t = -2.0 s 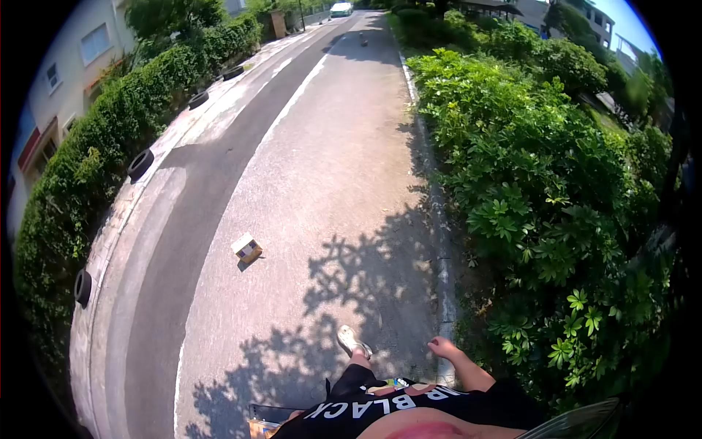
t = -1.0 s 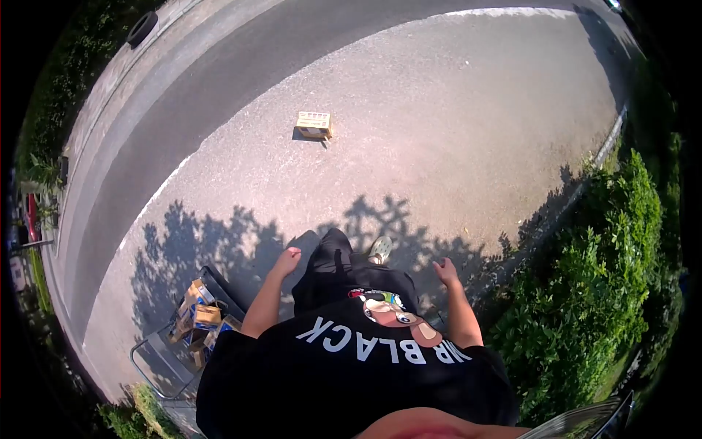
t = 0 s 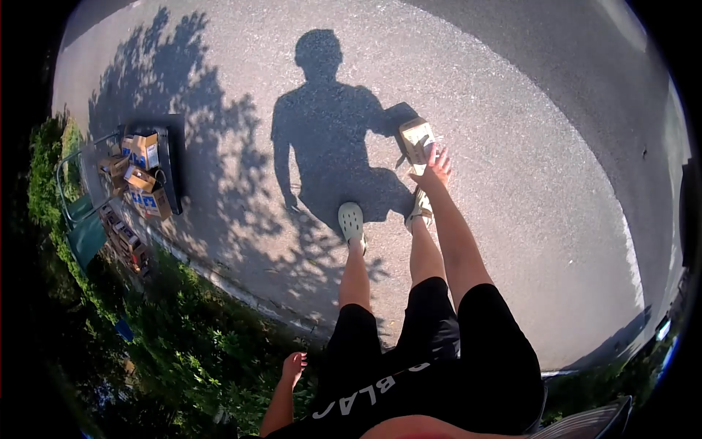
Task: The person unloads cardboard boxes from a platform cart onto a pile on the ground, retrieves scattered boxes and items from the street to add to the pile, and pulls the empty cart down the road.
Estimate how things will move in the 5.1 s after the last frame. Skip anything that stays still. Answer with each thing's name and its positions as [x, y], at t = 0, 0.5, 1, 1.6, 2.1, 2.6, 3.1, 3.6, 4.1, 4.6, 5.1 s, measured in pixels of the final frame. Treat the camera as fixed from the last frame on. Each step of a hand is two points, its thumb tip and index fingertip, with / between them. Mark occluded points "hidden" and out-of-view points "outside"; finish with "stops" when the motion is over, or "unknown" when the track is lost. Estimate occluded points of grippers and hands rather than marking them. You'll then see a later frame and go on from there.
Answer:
empty open cardboard box with shipping label: [417, 143] [402, 167] [256, 284] [140, 286] [157, 323] [140, 314] [134, 299] [134, 289] [140, 282] [139, 259] [142, 270]
cardboard box with blue print and clear wrapping: hidden hidden hidden [111, 166] [111, 166] [111, 166] [113, 168] [113, 175] [106, 230] [105, 242] [115, 238]
left hand: [298, 351]/[305, 353] [310, 353]/[325, 360] [198, 338]/[208, 329] [136, 325]/[141, 318] [151, 339]/[156, 335] [136, 324]/[138, 321] [130, 304]/[131, 301] [130, 295]/[132, 292] [137, 285]/[139, 283] [139, 262]/[141, 261] [141, 270]/[143, 269]
right hand: [412, 179]/[436, 145] [427, 165]/[415, 162] [233, 313]/[225, 296] [113, 265]/[126, 253] [105, 237]/[107, 227] [106, 216]/[104, 203] [108, 188]/[102, 174] [107, 190]/[107, 187] [101, 240]/[101, 238] [101, 255]/[101, 252] [109, 248]/[109, 246]

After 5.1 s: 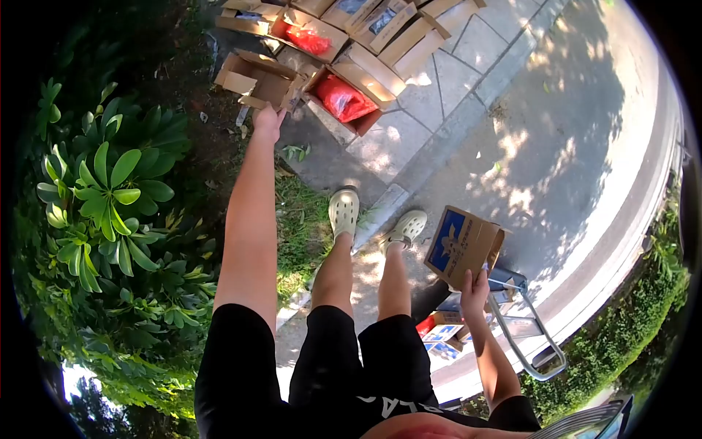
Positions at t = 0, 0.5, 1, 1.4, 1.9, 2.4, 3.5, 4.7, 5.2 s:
empty open cardboard box with shipping label: [261, 81] [271, 65] stops
cardboard box with blue print and clear wrapping: [464, 248] [438, 98] [437, 75] stops
cardboard box with white plastic bag: [479, 308] [479, 308] [479, 308] [479, 308] [479, 308] [479, 308] [447, 343] outside outside
cardboard box with protruding red bag: [440, 329] [440, 329] [440, 329] [440, 329] [440, 329] [440, 329] [447, 332] [542, 259] outside
left hand: [268, 101]/[268, 100] [282, 104]/[278, 102] [296, 216]/[293, 211] [314, 252]/[313, 242] [415, 301]/[413, 291] [457, 353]/[459, 346] [451, 359]/[453, 357] outside outside
right hand: [470, 271]/[472, 270] [448, 115]/[451, 119] [412, 81]/[414, 71] [438, 222]/[442, 209] [433, 338]/[428, 333] [430, 367]/[429, 365] [437, 348]/[437, 343] [547, 288]/[546, 276] unknown

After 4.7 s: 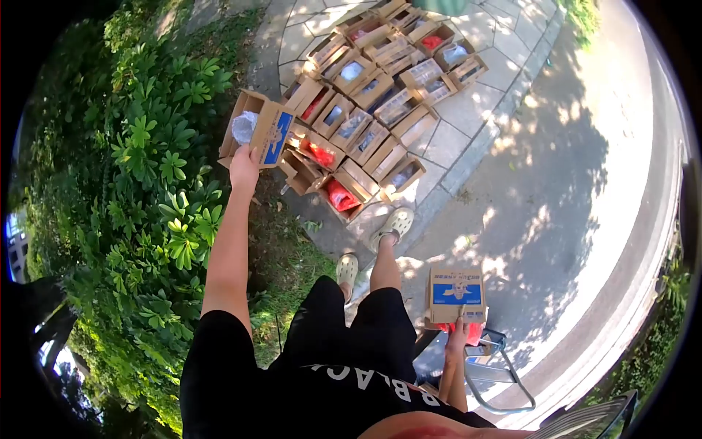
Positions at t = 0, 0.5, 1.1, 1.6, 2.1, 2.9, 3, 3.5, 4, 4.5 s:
cardboard box with white plastic bag: [257, 130] [251, 101] [270, 75] [281, 88] stops
cardboard box with protruding red bag: [456, 297] [396, 101] [306, 52] [309, 41] [288, 44] stops
left hand: [256, 147]/[251, 150] [249, 109]/[248, 112] [261, 81]/[263, 78] [270, 97]/[269, 90] [275, 139]/[276, 133] [251, 203]/[257, 193] [256, 199]/[263, 191] [306, 289]/[313, 285] [377, 350]/[376, 344] [423, 388]/[423, 382]
right hand: [461, 318]/[462, 311] [426, 119]/[427, 117] [308, 45]/[309, 44] [301, 42]/[299, 39] [314, 100]/[316, 96] [459, 305]/[461, 304] [426, 332]/[426, 332] [325, 398]/[321, 395] [279, 409]/[276, 404] [354, 423]/[352, 419]

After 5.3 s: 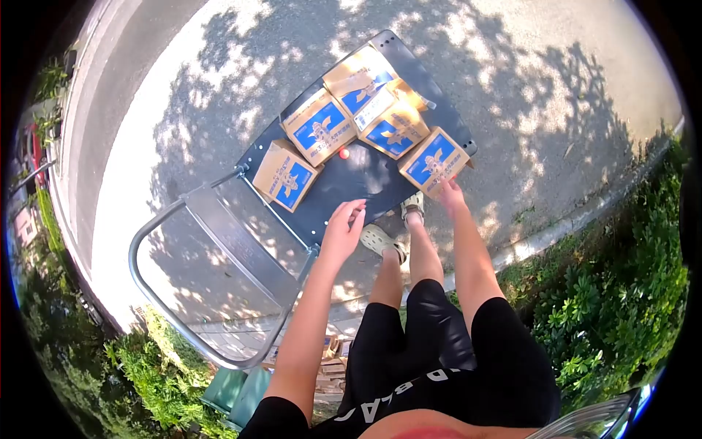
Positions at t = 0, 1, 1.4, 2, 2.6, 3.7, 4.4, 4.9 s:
cardboard box with small red bag: [434, 162] [452, 184] [462, 196] [393, 288] [313, 342] [240, 368] [262, 362] [265, 360]
taped cardboard box with blue print: [394, 125] [399, 160] [381, 286] [357, 362] [355, 367] [284, 354] [287, 350] [286, 349]
left hand: [363, 213]/[363, 202] [396, 183]/[387, 173] [369, 326]/[362, 322] [363, 384]/[359, 383] [358, 383]/[364, 380] [282, 365]/[285, 362] [284, 361]/[293, 359] [292, 379]/[297, 374]
right hand: [441, 178]/[441, 180] [463, 185]/[465, 184] [462, 222]/[466, 205] [407, 300]/[405, 289] [326, 348]/[321, 340] [237, 366]/[236, 365] [258, 358]/[260, 357] [256, 362]/[260, 362]

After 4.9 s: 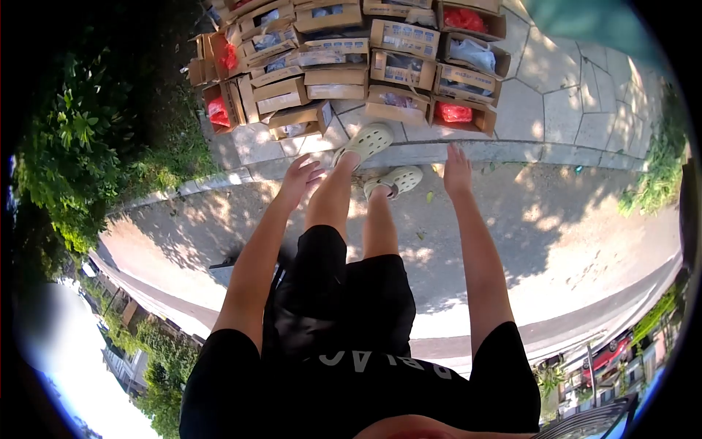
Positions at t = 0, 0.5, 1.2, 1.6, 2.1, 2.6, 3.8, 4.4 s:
cardboard box with red bag inside: [281, 299] [281, 299] [281, 299] [281, 299] [281, 299] [281, 298] [270, 280] [268, 272]
cardboard box with clear plastic inside: [249, 305] [249, 305] [249, 305] [249, 305] [249, 305] [249, 305] [235, 301] [240, 310]
left hand: [312, 167]/[308, 158] [283, 314]/[282, 305] [171, 356]/[170, 349] [178, 355]/[176, 350] [240, 339]/[244, 336] [263, 325]/[274, 330] [253, 307]/[255, 308] [251, 301]/[254, 300]
right hand: [448, 163]/[449, 147] [417, 306]/[428, 306] [242, 300]/[258, 300] [174, 268]/[180, 265] [160, 286]/[159, 279] [210, 318]/[211, 318] [229, 304]/[228, 303] [260, 314]/[265, 317]

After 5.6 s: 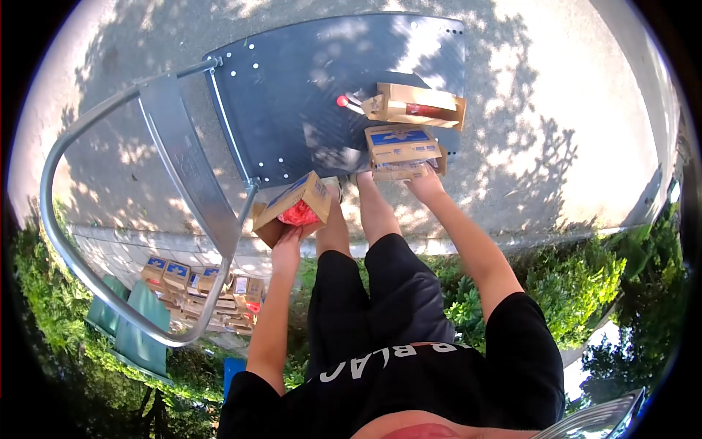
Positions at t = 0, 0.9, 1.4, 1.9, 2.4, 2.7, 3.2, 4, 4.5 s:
cardboard box with red bag inside: [292, 209] [291, 246] [295, 317] [307, 328] [277, 348] [227, 345] [173, 335] [129, 302] [134, 270]
cardboard box with clear plastic inside: [404, 151] [398, 149] [435, 196] [358, 309] [235, 386] [167, 364] [91, 333] [90, 327] [126, 308]
cardboard box with dark red packaging: [418, 106] [413, 110] [457, 178] [329, 303] [198, 376] [133, 349] [67, 318] [80, 316] [124, 303]
left hand: [297, 241]/[298, 228] [297, 276]/[295, 265] [304, 345]/[303, 341] [306, 358]/[310, 355] [277, 382]/[281, 378] [223, 378]/[228, 373] [162, 361]/[165, 358] [122, 324]/[122, 321] [125, 287]/[126, 285]
right hand: [409, 181]/[408, 168] [419, 149]/[416, 140] [452, 226]/[456, 213] [350, 356]/[347, 349] [231, 416]/[224, 410] [157, 389]/[152, 386] [82, 351]/[81, 346] [86, 329]/[87, 327] [125, 308]/[126, 307]

